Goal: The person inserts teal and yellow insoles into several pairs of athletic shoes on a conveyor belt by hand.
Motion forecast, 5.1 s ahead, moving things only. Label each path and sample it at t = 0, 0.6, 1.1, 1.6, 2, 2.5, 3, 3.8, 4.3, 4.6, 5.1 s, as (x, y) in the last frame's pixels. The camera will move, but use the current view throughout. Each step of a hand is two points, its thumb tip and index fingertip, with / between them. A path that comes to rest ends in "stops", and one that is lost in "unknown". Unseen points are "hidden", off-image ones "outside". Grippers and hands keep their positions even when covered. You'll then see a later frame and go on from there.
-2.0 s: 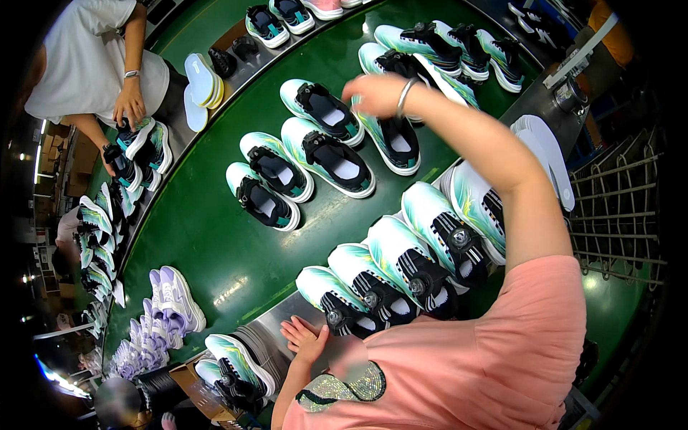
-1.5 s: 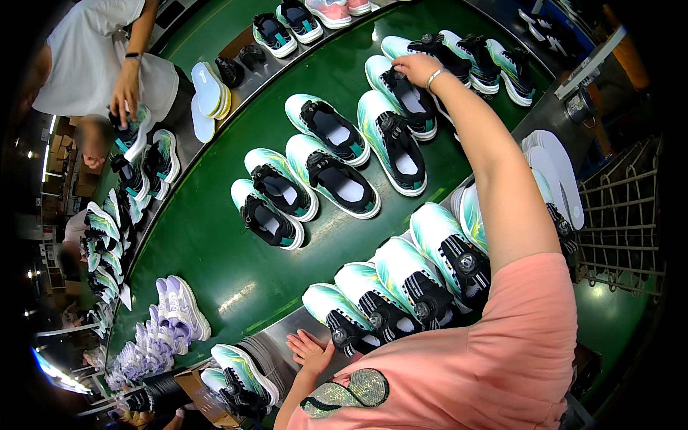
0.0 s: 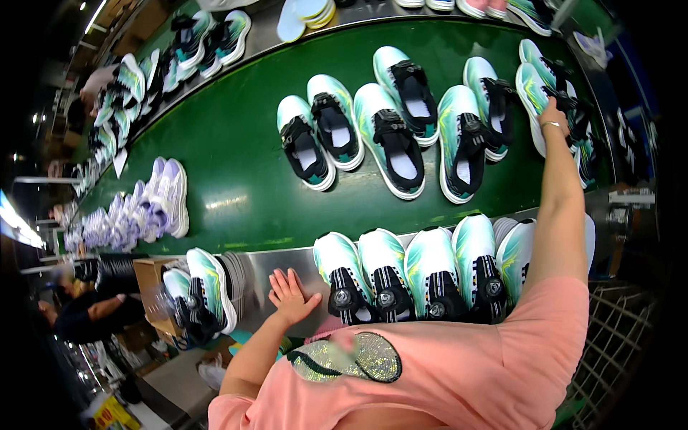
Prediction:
pair of mint and black sneakers: (320, 131) (306, 125) (277, 141) (620, 161) (623, 225) (592, 212) (595, 222) (595, 222) (595, 222) (595, 222) hidden
pair of mint and black sneakers: (398, 118) (398, 118) (398, 118) (398, 118) (398, 118) (398, 118) (398, 118) (351, 112) (316, 120) (239, 186) (267, 283)
left hand: (320, 298)/(287, 270) (308, 292)/(276, 264) (312, 288)/(279, 260) (318, 276)/(286, 248) (302, 275)/(276, 248) (308, 283)/(301, 281) (317, 283)/(295, 272) (299, 305)/(276, 283) (300, 308)/(274, 284) (273, 291)/(262, 274) (271, 325)/(276, 311)
right hand: (544, 107)/(553, 100) (318, 162)/(320, 150) (245, 178)/(264, 146) (606, 287)/(627, 262) (606, 288)/(613, 273) (588, 260)/(593, 243) (608, 226)/(607, 210) (369, 167)/(372, 141) (286, 132)/(321, 127) (221, 203)/(258, 197) (290, 330)/(292, 308)

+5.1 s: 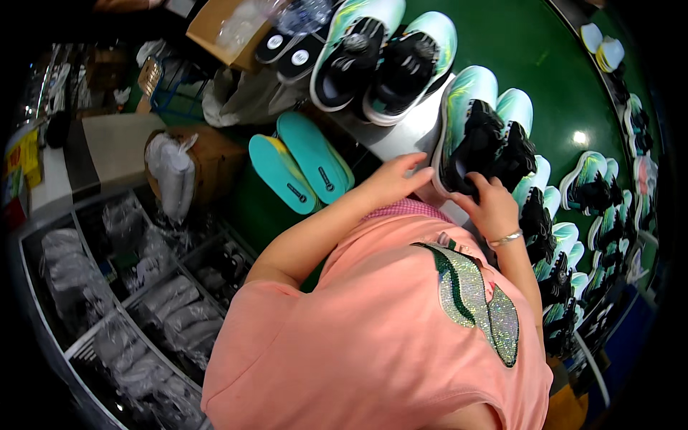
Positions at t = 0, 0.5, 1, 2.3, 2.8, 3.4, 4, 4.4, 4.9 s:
pair of mint and black sneakers: (484, 140) (480, 140) (519, 158) (490, 145) (486, 145) (484, 145) (482, 141) (482, 151) (491, 144)
teal and yellow insole: (282, 174) (279, 169) (423, 93) (483, 173) (478, 168) (465, 168) (470, 173) (475, 177) hidden
left hand: (430, 173)/(423, 160) (301, 171)/(273, 177) (400, 158)/(356, 104) (487, 121)/(480, 113) (490, 124)/(482, 115) (492, 128)/(485, 119) (487, 131)/(481, 121) (479, 135)/(477, 120) (490, 168)/(499, 154)
right hand: (456, 199)/(473, 180) (473, 204)/(482, 179) (427, 233)/(460, 182) (455, 196)/(477, 190) (469, 197)/(470, 195) (455, 184)/(457, 181) (461, 198)/(460, 184) (493, 175)/(493, 169) (505, 211)/(505, 202)

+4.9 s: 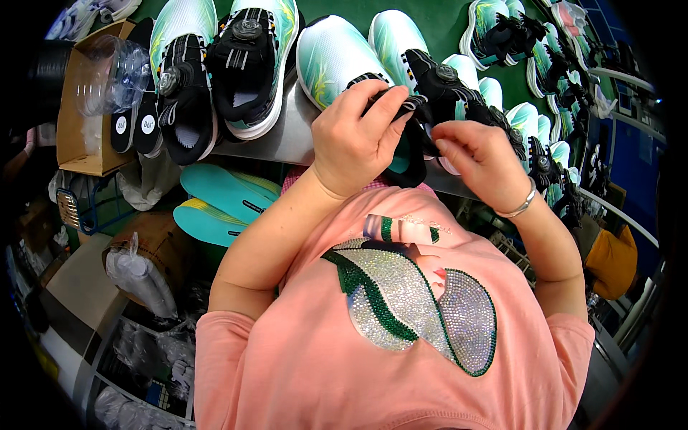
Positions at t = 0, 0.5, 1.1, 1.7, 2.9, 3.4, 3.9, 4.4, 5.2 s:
pair of mint and black sneakers: (385, 88) (376, 69) (390, 84) (395, 95) hidden hidden hidden (648, 148) outside
pair of mint and black sneakers: (498, 32) (498, 32) (498, 32) (498, 32) (498, 32) (498, 32) (498, 18) (491, 13) outside
teal and yellow insole: hidden hidden (500, 89) (142, 214) (218, 232) hidden hidden hidden hidden
left hand: (401, 111)/(402, 91) (400, 112)/(405, 82) (384, 90)/(383, 66) (175, 227)/(165, 223) (226, 244)/(213, 247) (462, 37)/(471, 12) (481, 40)/(501, 10) (476, 36)/(471, 15) outside
right hand: (445, 146)/(440, 135) (380, 134)/(373, 128) (533, 155)/(515, 156) (462, 138)/(461, 118) unknown

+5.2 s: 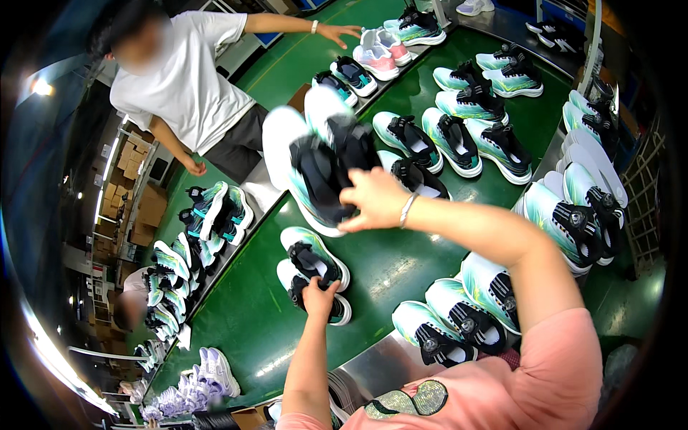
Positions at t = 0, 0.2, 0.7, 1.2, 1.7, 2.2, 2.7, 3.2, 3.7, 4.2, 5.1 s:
pair of mint and black sneakers: (320, 156) (360, 208) (347, 200) stops
pair of mint and black sneakers: (314, 274) (314, 280) (312, 281) (309, 285) (307, 284) (316, 253) (312, 243) (310, 246) (308, 247) (309, 246) (280, 293)
pair of mint and black sneakers: (410, 159) (410, 159) (407, 166) (397, 158) (404, 172) (401, 164) (396, 158) (394, 160) (393, 163) (388, 165) (388, 165)
left hand: (338, 284)/(319, 281) (337, 290)/(317, 287) (336, 292)/(318, 289) (333, 296)/(314, 294) (333, 296)/(315, 294) (347, 252)/(330, 253) (340, 244)/(323, 244) (338, 247)/(321, 247) (335, 249)/(318, 249) (334, 247)/(315, 245) (374, 354)/(345, 347)
right hand: (347, 230)/(351, 204) (377, 258)/(375, 242) (424, 164)/(417, 150) (392, 141)/(398, 138) (399, 158)/(406, 153) (409, 162)/(412, 160) (405, 155)/(408, 156) (402, 159)/(405, 159) (398, 162)/(402, 162) (373, 137)/(371, 131) unknown

